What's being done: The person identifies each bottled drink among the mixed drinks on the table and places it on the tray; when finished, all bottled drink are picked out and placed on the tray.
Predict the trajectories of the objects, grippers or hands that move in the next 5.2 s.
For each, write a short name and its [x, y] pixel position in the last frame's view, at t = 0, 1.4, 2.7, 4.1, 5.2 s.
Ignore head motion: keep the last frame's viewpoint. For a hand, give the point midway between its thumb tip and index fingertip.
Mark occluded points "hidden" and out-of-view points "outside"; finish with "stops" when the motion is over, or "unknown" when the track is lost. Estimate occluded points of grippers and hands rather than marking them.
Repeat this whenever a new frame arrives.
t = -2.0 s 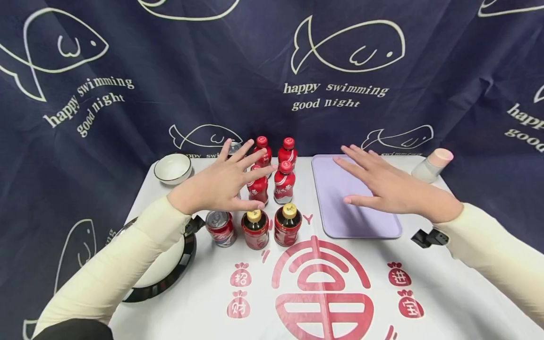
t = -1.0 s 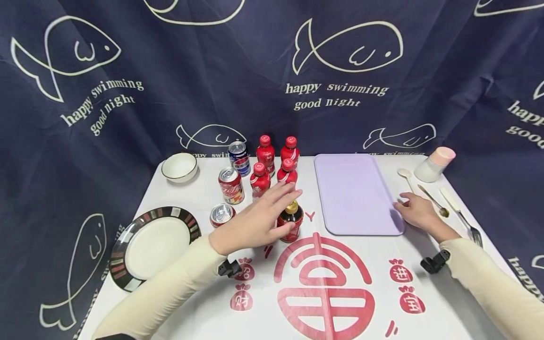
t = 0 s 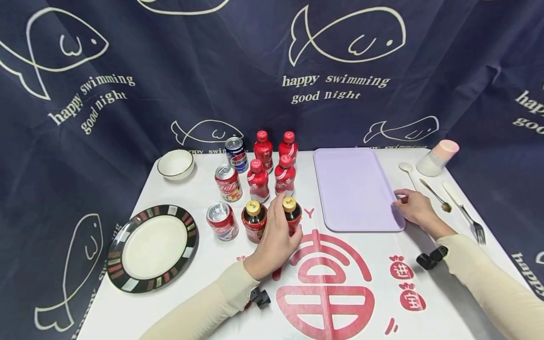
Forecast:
dark tea bottle with gold cap: [290, 216] [330, 189] [365, 149] [367, 143] [365, 147]
left hand: [298, 209] [343, 180] [377, 140] [378, 138] [292, 175]

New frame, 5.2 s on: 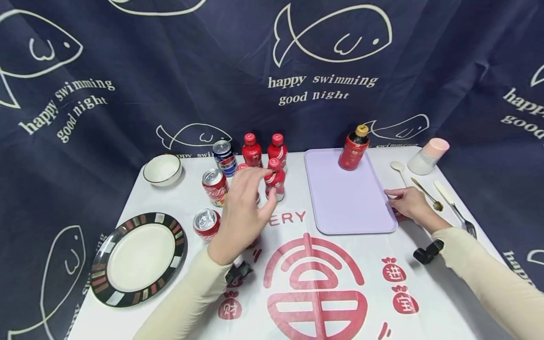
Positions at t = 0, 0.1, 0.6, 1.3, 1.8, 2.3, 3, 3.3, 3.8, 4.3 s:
dark tea bottle with gold cap: [246, 229] [246, 229] [246, 226] [246, 227] [254, 226] [291, 198] [329, 169] [332, 153] [331, 147] [329, 147]
left hand: [278, 181] [267, 185] [254, 211] [253, 219] [262, 217] [303, 190] [341, 158] [343, 144] [341, 137] [338, 135]

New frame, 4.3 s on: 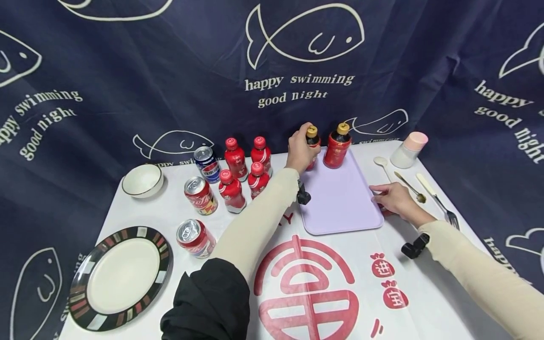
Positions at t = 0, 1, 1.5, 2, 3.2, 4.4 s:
red bottle with red cap: [258, 179] [258, 179] [258, 181] [259, 182] [278, 170] [347, 160]
left hand: [321, 135] [319, 128] [274, 153] [270, 170] [288, 161] [358, 154]

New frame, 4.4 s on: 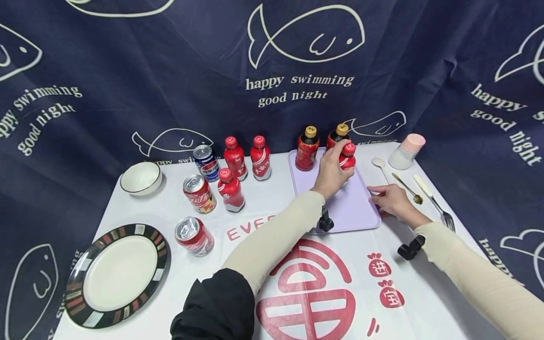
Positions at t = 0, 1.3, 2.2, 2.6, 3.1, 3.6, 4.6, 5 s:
red bottle with red cap: [230, 190] [230, 190] [230, 190] [230, 189] [229, 187] [230, 186] [278, 171] [302, 166]
left hand: [357, 154] [360, 152] [296, 159] [241, 162] [231, 174] [236, 175] [289, 159] [313, 154]

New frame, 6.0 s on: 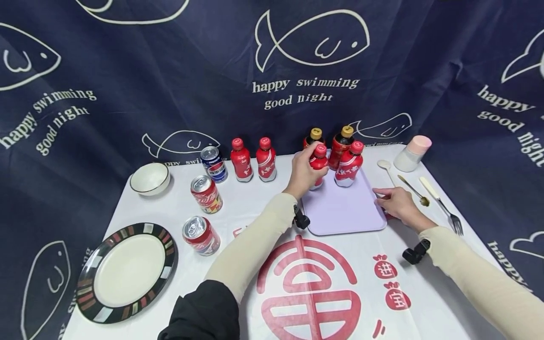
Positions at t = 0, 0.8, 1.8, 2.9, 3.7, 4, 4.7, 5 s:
red bottle with red cap: [266, 160] [266, 160] [266, 160] [266, 156] [269, 158] [274, 158] [303, 172] [326, 180]
left hand: [331, 155] [332, 155] [306, 141] [272, 149] [275, 148] [282, 148] [314, 165] [339, 173]

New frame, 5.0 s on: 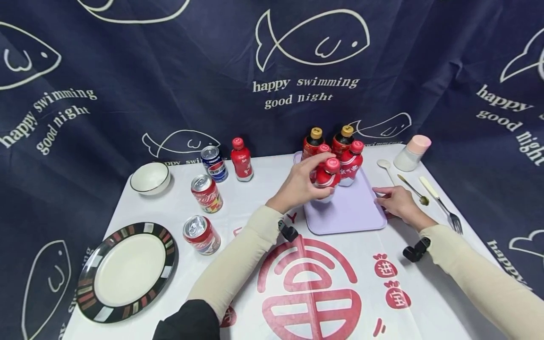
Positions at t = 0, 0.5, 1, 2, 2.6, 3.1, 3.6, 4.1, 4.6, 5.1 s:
red bottle with red cap: [326, 179] [349, 182] [356, 182] stops
red bottle with red cap: [241, 160] [241, 160] [241, 160] [241, 160] [241, 160] [241, 160] [238, 158] [239, 157] [244, 156] [280, 168]
left hand: [339, 172] [364, 174] [370, 174] [372, 175] [343, 146] [256, 136] [244, 147] [245, 148] [251, 147] [288, 158]

